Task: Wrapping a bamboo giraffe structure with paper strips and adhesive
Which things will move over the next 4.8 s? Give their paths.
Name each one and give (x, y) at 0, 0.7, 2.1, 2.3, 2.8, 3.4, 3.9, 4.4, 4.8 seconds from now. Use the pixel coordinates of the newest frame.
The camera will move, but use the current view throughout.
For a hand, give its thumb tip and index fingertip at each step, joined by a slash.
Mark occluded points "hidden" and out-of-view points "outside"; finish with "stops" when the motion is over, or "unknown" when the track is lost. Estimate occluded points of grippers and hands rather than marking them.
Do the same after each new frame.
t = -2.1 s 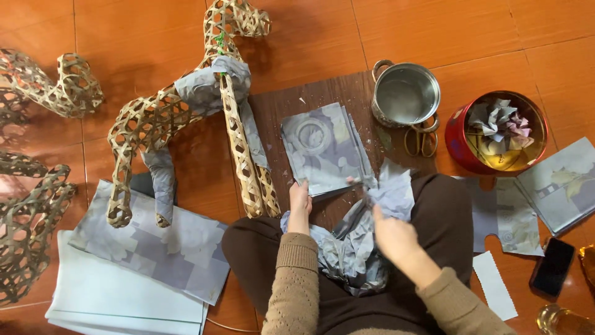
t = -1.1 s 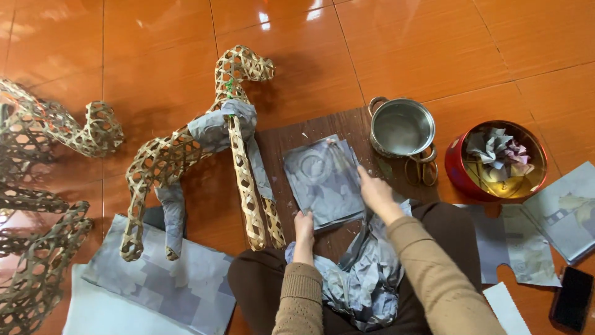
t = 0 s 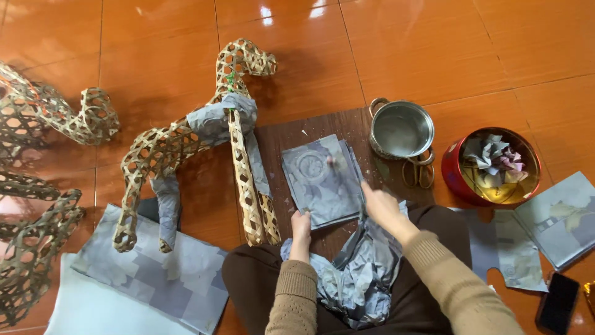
woven bamboo giraffe frame: (197, 130) (197, 130) (197, 130) (197, 130) (197, 130) (206, 147) (223, 148) (231, 147) (230, 148)
chopstick-like glue applicator: (353, 172) (330, 239) (413, 152) stops
grey patterned paper sheet with ring motif: (321, 181) (323, 183) (319, 179) (319, 177) (324, 165) (357, 261) (256, 188) (265, 169) (263, 174)
left hand: (308, 210)/(307, 208) (308, 210)/(306, 209) (299, 205)/(293, 207) (299, 217)/(291, 202) (318, 214)/(312, 203) (262, 183)/(262, 181) (210, 186)/(238, 175) (235, 182)/(232, 185) (241, 180)/(240, 186)
right hand: (371, 200)/(363, 185) (357, 267)/(345, 249) (318, 214)/(316, 214) (323, 210)/(327, 209) (376, 172)/(372, 176) (358, 204)/(351, 205) (257, 122)/(264, 123) (257, 106)/(266, 112) (247, 133)/(261, 118)

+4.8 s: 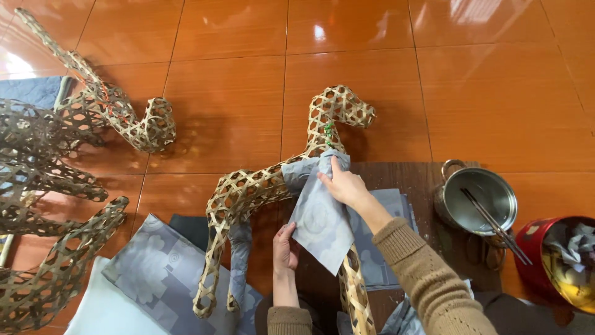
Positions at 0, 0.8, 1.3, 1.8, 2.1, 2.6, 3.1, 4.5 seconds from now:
woven bamboo giraffe frame: (286, 179) (281, 181) (281, 179) (282, 180) (286, 180) (286, 181) (289, 177) (346, 130)
grey patterned paper sheet with ring motif: (322, 220) (322, 219) (333, 209) (342, 207) (334, 196) (332, 206) (331, 193) (414, 133)
left hand: (295, 220)/(293, 226) (334, 170)/(329, 164) (341, 176)/(328, 157) (337, 175)/(322, 157) (326, 198)/(311, 188) (318, 221)/(308, 213) (350, 189)/(340, 194) (297, 232)/(299, 233)
right hand: (316, 174)/(330, 159) (318, 193)/(336, 163) (373, 228)/(345, 246) (362, 204)/(344, 208) (334, 214)/(339, 195) (323, 249)/(325, 228) (350, 256)/(343, 252) (505, 206)/(500, 199)

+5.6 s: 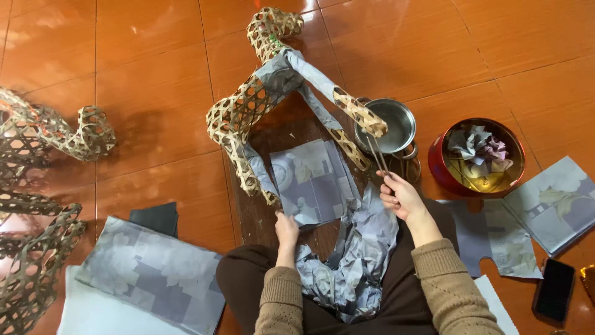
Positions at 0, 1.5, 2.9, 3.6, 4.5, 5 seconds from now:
chopstick-like glue applicator: (378, 158) (346, 219) (309, 174) (312, 221) (391, 154) (391, 154)
grey patterned paper sheet: (307, 182) (311, 180) (309, 179) (308, 178) (297, 166) (315, 235)
left hand: (291, 217)/(279, 211) (297, 209)/(297, 210) (296, 208)/(295, 208) (298, 207)/(299, 206) (274, 197)/(281, 197) (246, 177)/(255, 179)
right hand: (384, 177)/(377, 174) (361, 253)/(357, 235) (323, 196)/(319, 182) (345, 245)/(328, 229) (317, 178)/(311, 176) (343, 249)/(332, 246)

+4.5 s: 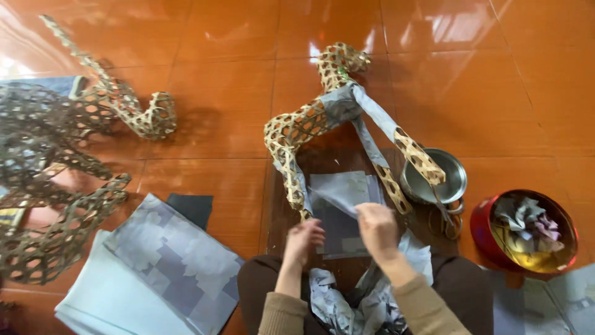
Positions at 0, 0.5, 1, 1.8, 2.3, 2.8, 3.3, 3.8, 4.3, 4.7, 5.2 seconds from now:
woven bamboo giraffe frame: (327, 112) (328, 115) (330, 153) stops
grey patterned paper sheet with ring motif: (376, 113) (381, 117) (389, 150) stops
grey patterned paper sheet: (340, 195) (356, 276) (330, 275) (315, 247) (310, 253) (305, 243) (309, 226) (319, 230) (321, 231) (308, 215) (313, 232)
left hand: (313, 220)/(318, 221) (298, 195)/(304, 198) (308, 269)/(309, 255) (294, 199)/(295, 186) (294, 195)/(291, 182) (304, 219)/(288, 221) (325, 217)/(288, 211) (325, 223)/(316, 219) (325, 222)/(316, 219) (304, 211)/(331, 217) (314, 222)/(317, 222)
right hand: (360, 212)/(354, 210) (391, 291)/(379, 285) (308, 209)/(313, 212) (294, 203)/(296, 197) (303, 204)/(305, 200) (308, 204)/(310, 204) (324, 276)/(329, 238) (331, 236)/(335, 227) (337, 216)/(338, 215) (306, 238)/(304, 234) (356, 260)/(350, 250)

